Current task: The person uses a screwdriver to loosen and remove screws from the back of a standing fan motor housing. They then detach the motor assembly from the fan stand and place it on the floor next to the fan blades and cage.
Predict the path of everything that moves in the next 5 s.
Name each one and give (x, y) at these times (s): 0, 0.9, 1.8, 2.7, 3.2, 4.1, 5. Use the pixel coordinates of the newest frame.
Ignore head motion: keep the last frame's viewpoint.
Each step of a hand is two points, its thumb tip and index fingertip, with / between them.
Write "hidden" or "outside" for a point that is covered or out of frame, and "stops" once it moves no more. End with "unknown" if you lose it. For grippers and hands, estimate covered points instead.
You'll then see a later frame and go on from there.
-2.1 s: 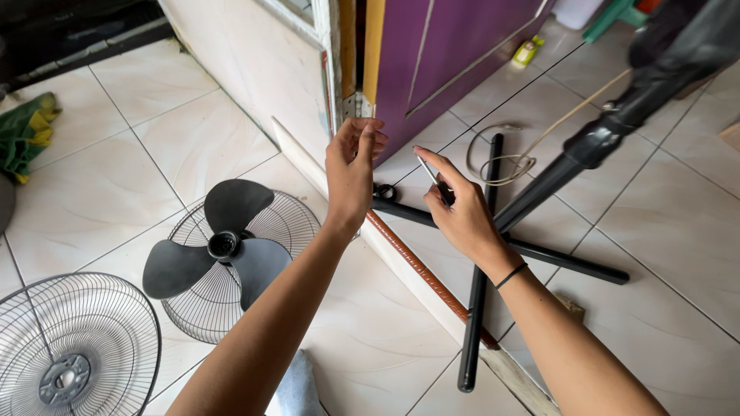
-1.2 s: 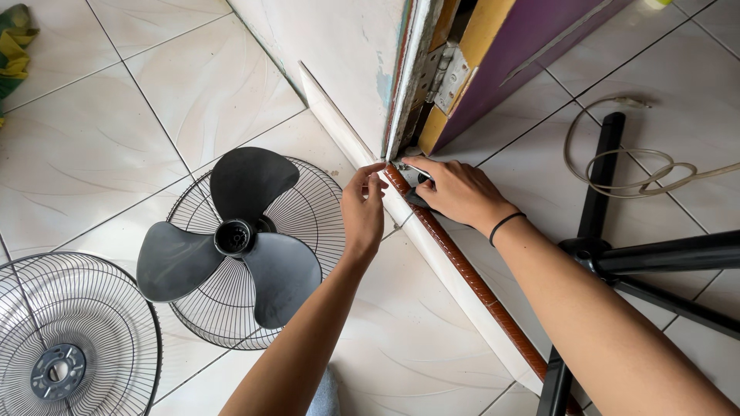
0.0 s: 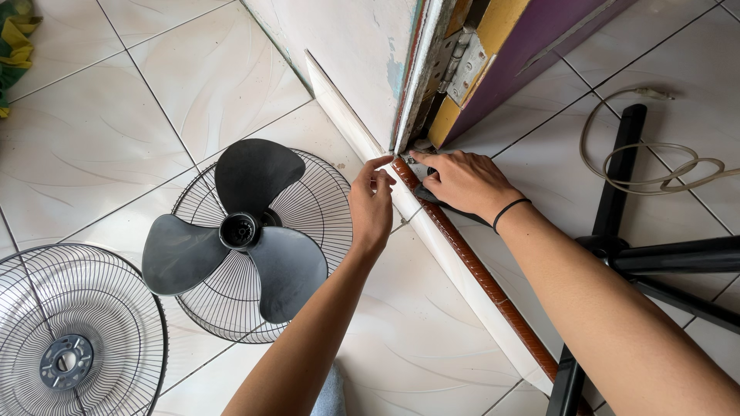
black-handled screwdriver: (428, 169) (492, 170) outside outside outside outside outside
black fan stand with motor housing: (682, 257) (682, 257) (682, 257) (682, 257) (682, 257) (682, 257) outside
left hand: (381, 173)/(392, 162) (414, 155)/(418, 141) outside outside outside outside outside
right hand: (431, 178)/(414, 154) (488, 188)/(473, 145) outside outside outside outside outside

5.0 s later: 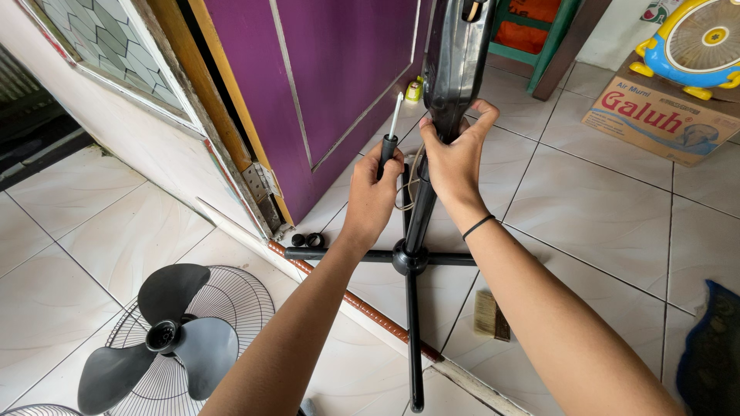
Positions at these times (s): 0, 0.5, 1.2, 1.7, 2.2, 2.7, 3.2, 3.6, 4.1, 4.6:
black-handled screwdriver: (390, 139) (393, 143) (388, 144) (383, 147) (377, 146) (375, 146) (384, 150) (419, 160) (427, 154) (424, 148)
black fan stand with motor housing: (430, 171) (434, 165) (434, 165) (433, 170) (432, 177) (457, 174) (471, 177) stops
left hand: (397, 159)/(401, 172) (398, 163)/(403, 175) (395, 165)/(397, 178) (389, 165)/(400, 171) (383, 162)/(396, 168) (382, 161)/(394, 168) (392, 164)/(407, 165) (429, 173)/(437, 177) (435, 162)/(430, 135) (423, 162)/(412, 113)
right hand: (423, 120)/(465, 105) (452, 244)/(472, 232) (547, 286)/(564, 300) (419, 134)/(441, 119) (429, 118)/(438, 115) (453, 116)/(461, 121) (462, 131)/(467, 143) (464, 134)/(464, 139) (469, 157)/(545, 106) (463, 144)/(483, 134)

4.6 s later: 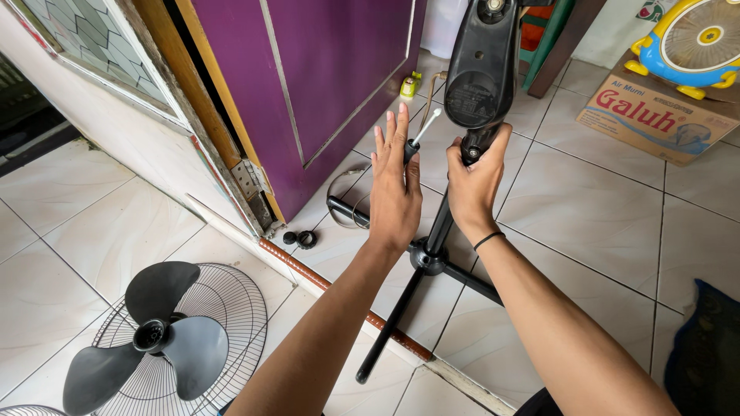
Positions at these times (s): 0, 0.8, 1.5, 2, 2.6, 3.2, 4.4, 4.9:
black-handled screwdriver: (413, 144) (400, 147) (371, 142) (374, 141) (379, 144) (429, 160) (499, 191) (507, 184)
black fan stand with motor housing: (460, 171) (459, 172) (463, 169) (474, 168) (470, 167) (477, 162) (477, 162) (482, 165)
left hand: (413, 160)/(401, 108) (403, 158)/(391, 112) (379, 151)/(363, 108) (381, 153)/(365, 108) (386, 157)/(372, 112) (441, 168)/(446, 163) (458, 149)/(465, 148) (476, 158)/(476, 120)
right hand: (455, 140)/(475, 130) (453, 130)/(470, 105) (459, 130)/(472, 111) (471, 127)/(486, 105) (466, 130)/(477, 110) (508, 132)/(541, 113) (502, 194)/(488, 213) (512, 186)/(496, 204)

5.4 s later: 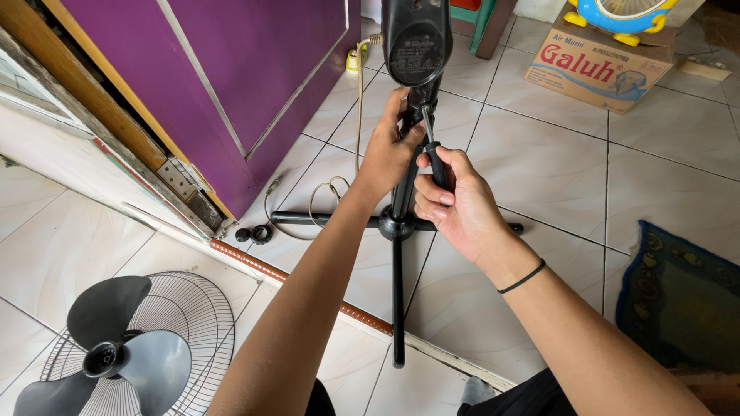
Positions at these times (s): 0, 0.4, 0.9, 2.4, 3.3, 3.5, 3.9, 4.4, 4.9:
black-handled screwdriver: (432, 147) (435, 147) (429, 148) (435, 142) (428, 145) (430, 138) stops
left hand: (423, 125)/(416, 88) (424, 121)/(416, 90) (393, 112)/(397, 93) (397, 113)/(398, 93) (408, 111)/(408, 84) (408, 116)/(407, 87) stops
right hand: (440, 148)/(425, 170) (442, 148)/(431, 173) (437, 149)/(428, 174) (446, 142)/(437, 163) (434, 141)/(419, 154) (440, 127)/(424, 132) (433, 124)/(418, 136) stops

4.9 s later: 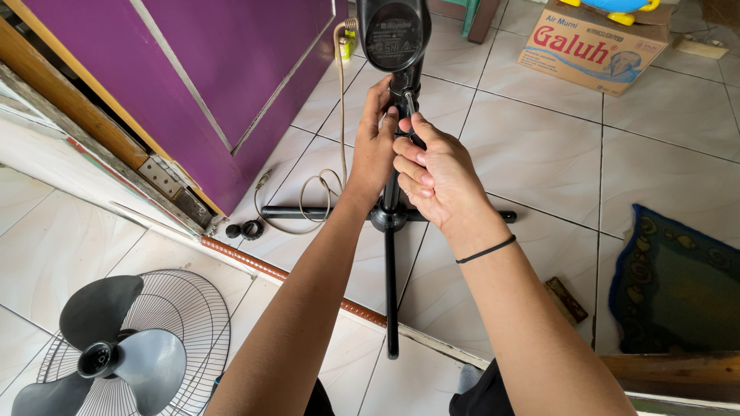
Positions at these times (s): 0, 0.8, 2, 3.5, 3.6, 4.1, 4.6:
left hand: (392, 111)/(394, 76) (394, 114)/(393, 75) (395, 106)/(394, 73) (390, 107)/(391, 72) (382, 104)/(392, 84) (381, 110)/(399, 88) (387, 105)/(406, 89)
right hand: (420, 114)/(403, 129) (425, 117)/(403, 111) (422, 121)/(407, 115) (424, 124)/(408, 123) stops

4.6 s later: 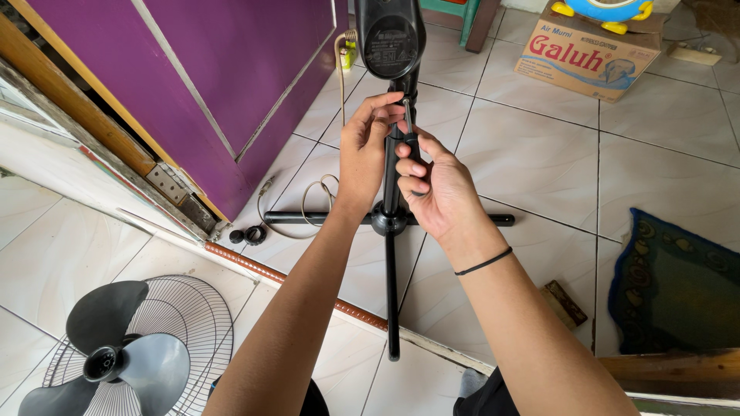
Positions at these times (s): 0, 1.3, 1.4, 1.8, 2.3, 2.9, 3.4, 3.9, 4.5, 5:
black-handled screwdriver: (410, 138) (424, 143) (424, 143) (429, 134) (429, 132) (428, 133) (430, 136) (432, 135) (434, 130) (439, 122)
left hand: (386, 114)/(403, 98) (419, 117)/(433, 125) (422, 110)/(435, 115) (379, 117)/(378, 87) (386, 128)/(380, 90) (387, 92)/(341, 49) (411, 35)/outside (411, 36)/outside (395, 63)/(345, 6) (391, 119)/(401, 89)
right hand: (423, 133)/(403, 130) (418, 156)/(432, 145) (421, 154)/(431, 146) (439, 139)/(441, 143) (430, 139)/(440, 139) (434, 138)/(440, 137) (435, 140)/(440, 139) (438, 137)/(444, 139) (447, 129)/(450, 124) (449, 122)/(456, 114)

